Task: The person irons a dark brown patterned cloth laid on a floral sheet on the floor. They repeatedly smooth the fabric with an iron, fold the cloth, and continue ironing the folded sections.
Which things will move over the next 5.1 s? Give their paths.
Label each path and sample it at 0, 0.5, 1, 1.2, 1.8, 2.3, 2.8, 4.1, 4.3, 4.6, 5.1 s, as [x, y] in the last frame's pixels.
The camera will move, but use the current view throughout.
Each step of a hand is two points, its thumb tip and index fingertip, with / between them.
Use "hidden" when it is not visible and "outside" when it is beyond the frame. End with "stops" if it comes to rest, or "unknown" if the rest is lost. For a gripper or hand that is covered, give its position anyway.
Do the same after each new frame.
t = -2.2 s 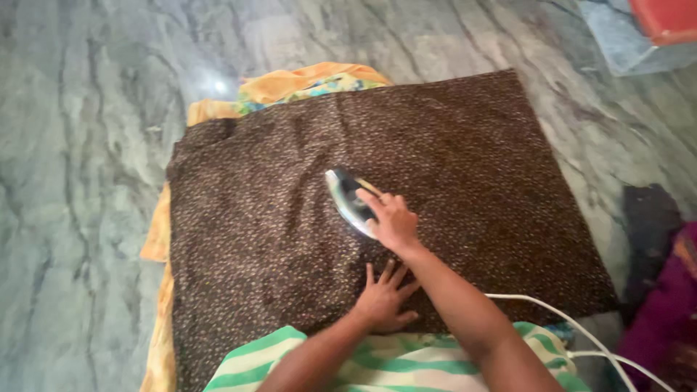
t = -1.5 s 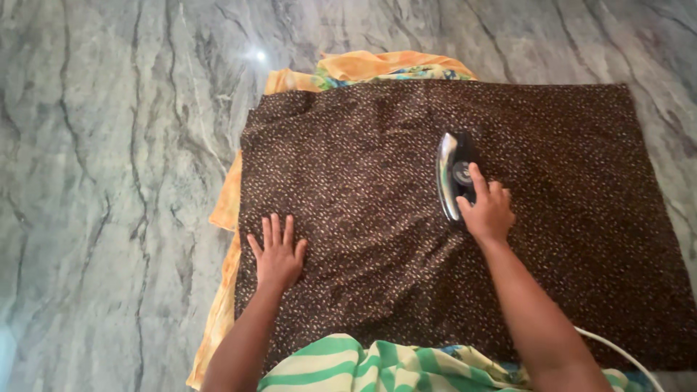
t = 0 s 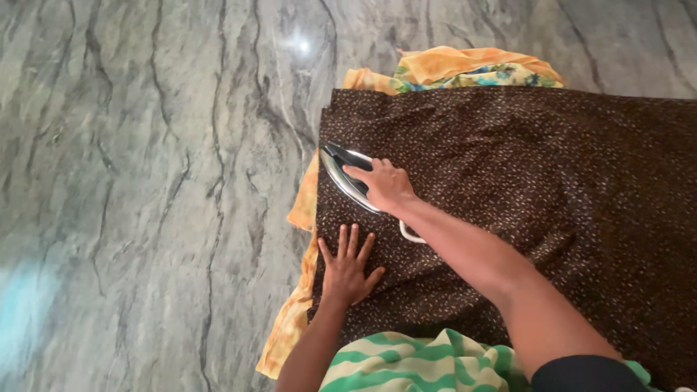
black and chrome electric iron: [353, 177] [461, 134] [409, 200] [453, 188] [615, 184] [547, 294] [647, 251] [693, 284] [693, 284] [693, 284] [692, 271]
white power cord: [412, 236] [451, 233] [419, 248] [466, 247] [502, 272] [530, 322] [526, 282] outside outside outside outside
left hand: [383, 270]/[370, 234] [382, 271]/[369, 234] [377, 265]/[365, 231] [373, 264]/[362, 230] [373, 269]/[362, 233] [446, 266]/[427, 237] [457, 243]/[433, 208] [467, 346]/[458, 316] [470, 346]/[456, 319] [469, 341]/[458, 319] [473, 340]/[471, 319]
right hand: [370, 187]/[345, 167] [463, 153]/[464, 118] [420, 219]/[400, 196] [461, 214]/[448, 180] [601, 212]/[616, 174] [562, 322]/[543, 288] [652, 282]/[650, 246] outside outside outside [680, 276]/outside

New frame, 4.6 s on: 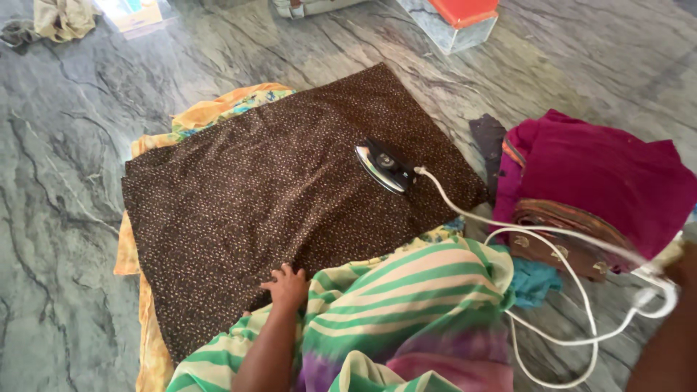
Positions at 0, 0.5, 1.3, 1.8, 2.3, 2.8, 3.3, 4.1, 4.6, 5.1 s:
black and chrome electric iron: [384, 167] [383, 159] [341, 185] [291, 224] [283, 198] [243, 257] [355, 221] [374, 223] [284, 245] [380, 207]
white power cord: [566, 233] [514, 232] [514, 232] [514, 232] [393, 235] [356, 266] [551, 236] stops
left hand: [309, 279]/[299, 271] [311, 277]/[309, 266] [275, 254]/[267, 241] [223, 278]/[213, 261] [225, 279]/[208, 256] [231, 299]/[208, 274] [230, 310]/[206, 282] [215, 307]/[184, 292] [255, 286]/[236, 268] [257, 289]/[233, 268]
right hand: [604, 223]/[625, 209] [389, 166]/[405, 129] [348, 190]/[347, 157] [317, 235]/[292, 208] [306, 214]/[286, 179] [263, 272]/[238, 245] [359, 239]/[365, 199] [375, 240]/[374, 207] [300, 256]/[279, 239] [384, 226]/[387, 193]

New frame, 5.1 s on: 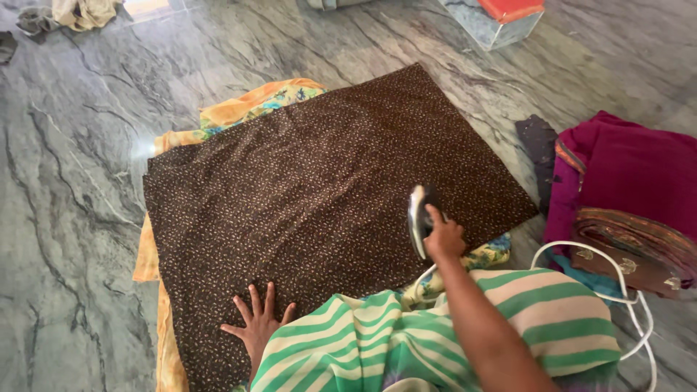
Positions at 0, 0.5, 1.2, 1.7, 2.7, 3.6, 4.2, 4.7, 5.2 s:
black and chrome electric iron: [424, 221] [375, 244] [443, 216] [467, 195] [393, 218] [453, 186] [449, 184] [526, 165] [526, 151]
left hand: [293, 307]/[267, 285] [296, 306]/[266, 283] [319, 261]/[294, 241] [420, 271]/[387, 242] [419, 280]/[382, 251] [419, 284]/[381, 256] [419, 283]/[380, 257] [416, 286]/[377, 259] [415, 287]/[375, 260]
right hand: [425, 241]/[430, 206] [391, 266]/[376, 241] [462, 244]/[449, 212] [484, 207]/[473, 193] [424, 235]/[403, 220] [468, 208]/[456, 183] [469, 199]/[457, 181] [537, 177]/[559, 147] [549, 154]/[559, 148]

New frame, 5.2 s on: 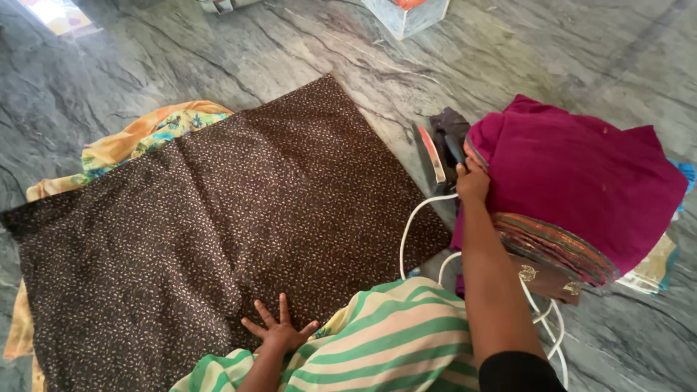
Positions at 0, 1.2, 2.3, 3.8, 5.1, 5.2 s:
dark brown patterned cloth: [223, 229] [218, 233] [204, 257] [153, 283] [168, 271] [169, 271]
left hand: [320, 325]/[280, 297] [320, 323]/[284, 293] [272, 333]/[265, 298] [180, 260]/[187, 234] [114, 234]/[85, 239] [119, 233]/[96, 241]
right hand: [458, 161]/[469, 153] [423, 215]/[439, 216] [361, 209]/[357, 174] [209, 384]/[173, 389] [161, 377]/[137, 362] [166, 380]/[146, 359]

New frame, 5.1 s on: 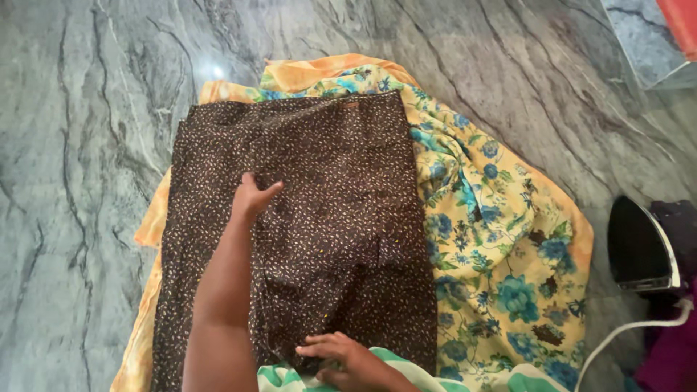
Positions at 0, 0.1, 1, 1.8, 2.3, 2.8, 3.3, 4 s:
dark brown patterned cloth: [300, 234] [299, 234] [290, 205] [292, 228] [295, 238] [292, 255] [255, 339] [304, 340]
left hand: [280, 183]/[249, 176] [283, 184]/[255, 180] [207, 117]/[200, 68] [205, 346]/[177, 335] [184, 363]/[173, 361] [187, 379]/[162, 376] outside/[322, 362] outside
right hand: [320, 379]/[299, 349] [317, 379]/[301, 345] [244, 361]/[221, 359] [385, 345]/[411, 313] [403, 339]/[414, 328] [394, 335]/[401, 349] [335, 340]/[326, 352] [409, 248]/[384, 250]

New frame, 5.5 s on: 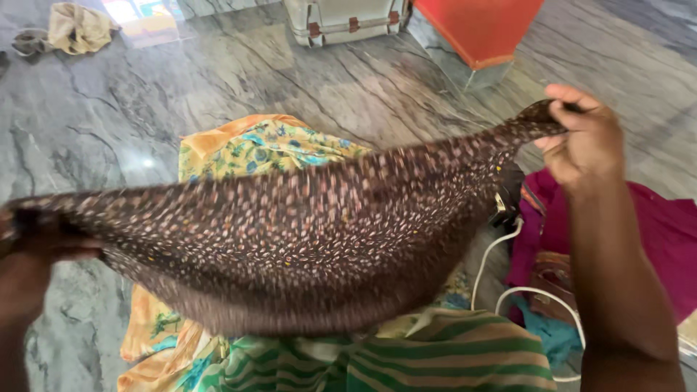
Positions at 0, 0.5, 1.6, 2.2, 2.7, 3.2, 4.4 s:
black and chrome electric iron: [507, 203] [507, 203] [507, 203] [507, 203] [469, 204] [458, 204] [447, 254]
dark brown patterned cloth: [310, 240] [294, 148] [319, 236] [317, 242] [308, 252] stops
left hand: [69, 236]/[88, 223] [78, 134]/[70, 120] [225, 319]/[224, 320] [226, 326]/[215, 320] [233, 324]/[218, 313] [251, 311]/[240, 295] [290, 339]/[286, 311]
right hand: [554, 105]/[551, 100] [484, 48]/[483, 33] [448, 232]/[441, 227] [525, 208]/[525, 214] [483, 206]/[481, 213] [468, 213]/[468, 215] [403, 256]/[413, 237]

